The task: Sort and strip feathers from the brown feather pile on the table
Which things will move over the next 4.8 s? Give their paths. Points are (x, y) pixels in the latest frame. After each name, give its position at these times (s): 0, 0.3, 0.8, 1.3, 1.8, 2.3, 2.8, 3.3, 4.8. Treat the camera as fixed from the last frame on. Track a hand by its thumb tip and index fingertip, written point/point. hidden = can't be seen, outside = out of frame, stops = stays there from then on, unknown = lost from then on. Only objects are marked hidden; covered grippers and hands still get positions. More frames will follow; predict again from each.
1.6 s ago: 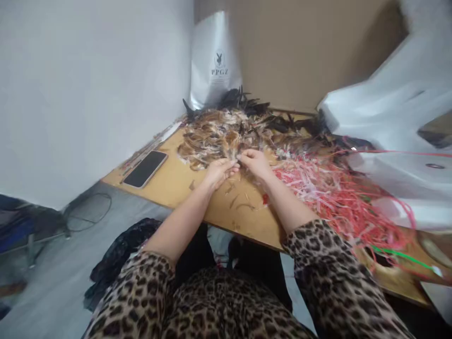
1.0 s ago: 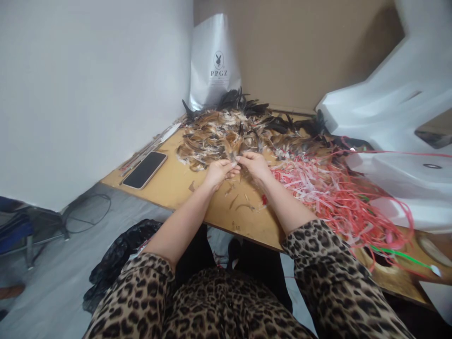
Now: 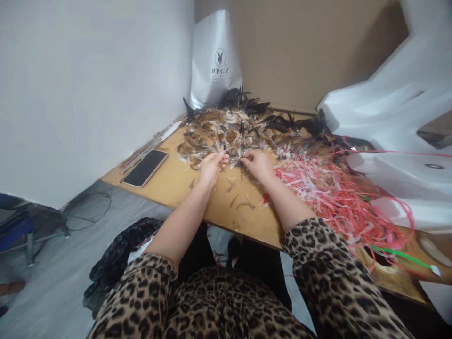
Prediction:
bunch of brown feathers: (220, 144) (218, 144) (226, 146) (230, 148) (226, 146) (224, 146) (227, 147) (227, 147) (231, 149)
left hand: (225, 152)/(225, 154) (224, 151)/(224, 153) (231, 157)/(232, 158) (235, 160)/(235, 161) (231, 156)/(230, 159) (229, 156)/(228, 158) (232, 158)/(232, 159) (230, 158)/(231, 158) (235, 160)/(235, 161)
right hand: (243, 159)/(243, 159) (245, 160)/(245, 161) (244, 153)/(245, 154) (237, 154)/(240, 157) (245, 151)/(245, 152) (240, 155)/(242, 156) (242, 157)/(242, 159) (244, 156)/(243, 158) (235, 154)/(240, 157)

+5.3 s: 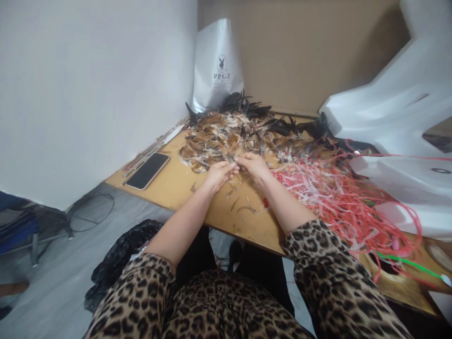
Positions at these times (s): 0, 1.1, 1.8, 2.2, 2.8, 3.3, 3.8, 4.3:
left hand: (237, 164)/(236, 165) (235, 162)/(235, 166) (227, 157)/(228, 159) (229, 159)/(230, 160) (229, 158)/(230, 159) (232, 160)/(233, 161) (234, 162)/(235, 163) (231, 159)/(231, 162)
right hand: (234, 158)/(238, 161) (256, 144)/(258, 147) (234, 166)/(234, 163) (251, 145)/(251, 146) (236, 168)/(238, 169) (237, 156)/(238, 159) stops

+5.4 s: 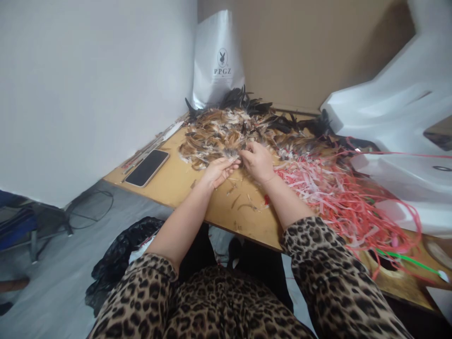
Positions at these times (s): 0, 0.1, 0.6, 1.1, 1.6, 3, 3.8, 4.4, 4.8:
right hand: (243, 154)/(240, 154) (243, 153)/(239, 151) (237, 151)/(239, 156) (236, 152)/(239, 155) (235, 155)/(237, 158) (235, 156)/(237, 160) (245, 159)/(246, 160) (236, 163)/(232, 161) (235, 156)/(235, 159)

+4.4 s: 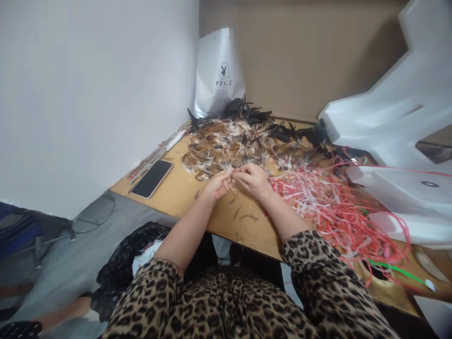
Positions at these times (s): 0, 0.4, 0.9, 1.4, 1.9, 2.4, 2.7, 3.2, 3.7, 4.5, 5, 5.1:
bunch of brown feathers: (227, 161) (226, 159) (229, 159) (234, 161) (234, 160) (234, 160) (233, 160) (232, 159) (236, 162) stops
left hand: (232, 171)/(234, 169) (231, 168)/(232, 168) (234, 170)/(235, 170) (237, 172)/(238, 174) (239, 173)/(239, 177) (238, 173)/(238, 176) (236, 172)/(236, 173) (235, 170)/(235, 172) (238, 173)/(238, 175) stops
right hand: (237, 177)/(234, 176) (237, 170)/(237, 172) (237, 172)/(238, 173) (239, 169)/(238, 169) (239, 169)/(241, 171) (242, 166)/(242, 168) (254, 172)/(254, 174) (252, 175)/(254, 177) (256, 167)/(256, 170) (247, 168)/(245, 172) stops

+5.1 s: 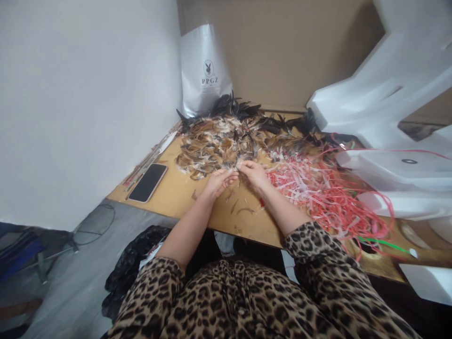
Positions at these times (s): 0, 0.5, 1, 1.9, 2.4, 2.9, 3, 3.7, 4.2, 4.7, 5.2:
bunch of brown feathers: (230, 158) (230, 160) (221, 155) (226, 158) (228, 159) (228, 159) (228, 159) (228, 159) (227, 158) (230, 161) (232, 162)
left hand: (233, 171)/(234, 172) (235, 172)/(235, 176) (224, 165)/(224, 167) (231, 171)/(233, 171) (233, 172)/(235, 171) (234, 172)/(236, 173) (235, 173)/(237, 174) (233, 172)/(235, 172) (231, 171)/(233, 170) (235, 173)/(236, 174) (237, 173)/(238, 175)

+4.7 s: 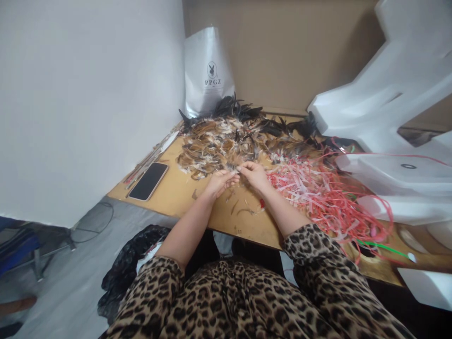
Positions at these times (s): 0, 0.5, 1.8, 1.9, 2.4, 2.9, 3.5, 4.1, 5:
light brown feather: hidden hidden hidden (242, 162) (266, 162) (267, 162) (247, 174) (249, 177) (244, 175)
right hand: (238, 168)/(239, 170) (236, 171)/(238, 173) (235, 170)/(242, 176) (236, 170)/(240, 173) (271, 173)/(275, 177) (270, 172)/(271, 174) (253, 176)/(254, 175) (254, 181)/(258, 183) (246, 178)/(247, 179)

